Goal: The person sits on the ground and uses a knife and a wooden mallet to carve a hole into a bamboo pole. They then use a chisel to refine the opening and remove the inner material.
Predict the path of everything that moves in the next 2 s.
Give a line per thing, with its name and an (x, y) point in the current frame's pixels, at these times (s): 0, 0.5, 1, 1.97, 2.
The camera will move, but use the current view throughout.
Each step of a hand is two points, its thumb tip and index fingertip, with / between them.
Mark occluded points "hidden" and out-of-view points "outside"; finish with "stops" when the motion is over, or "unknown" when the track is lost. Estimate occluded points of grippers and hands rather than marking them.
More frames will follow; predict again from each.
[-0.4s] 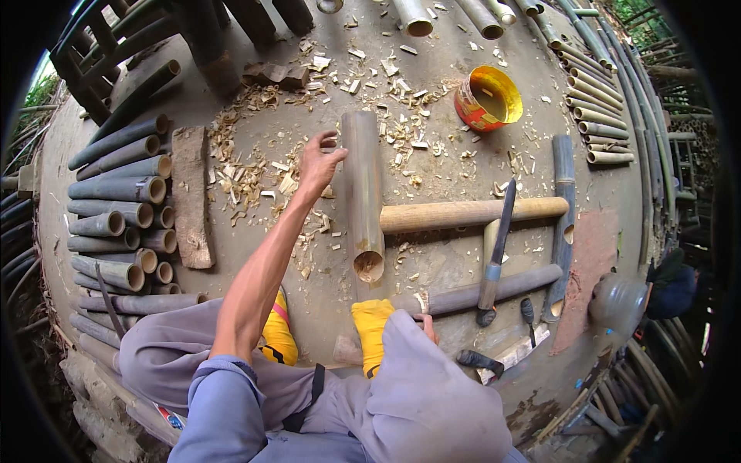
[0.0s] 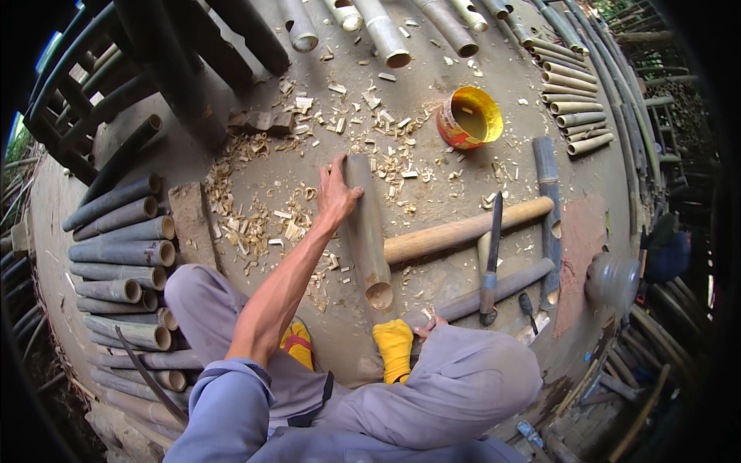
long brownish bamboo pole: (443, 23) (443, 23) (443, 23) (413, 36) (415, 38)
left hand: (359, 190)/(343, 155) (362, 183)/(346, 156) (366, 177)/(345, 163) stops
right hand: (421, 329)/(426, 323) (422, 382)/(426, 379) (440, 231)/(443, 227) (420, 117)/(445, 109) (423, 126)/(448, 117)

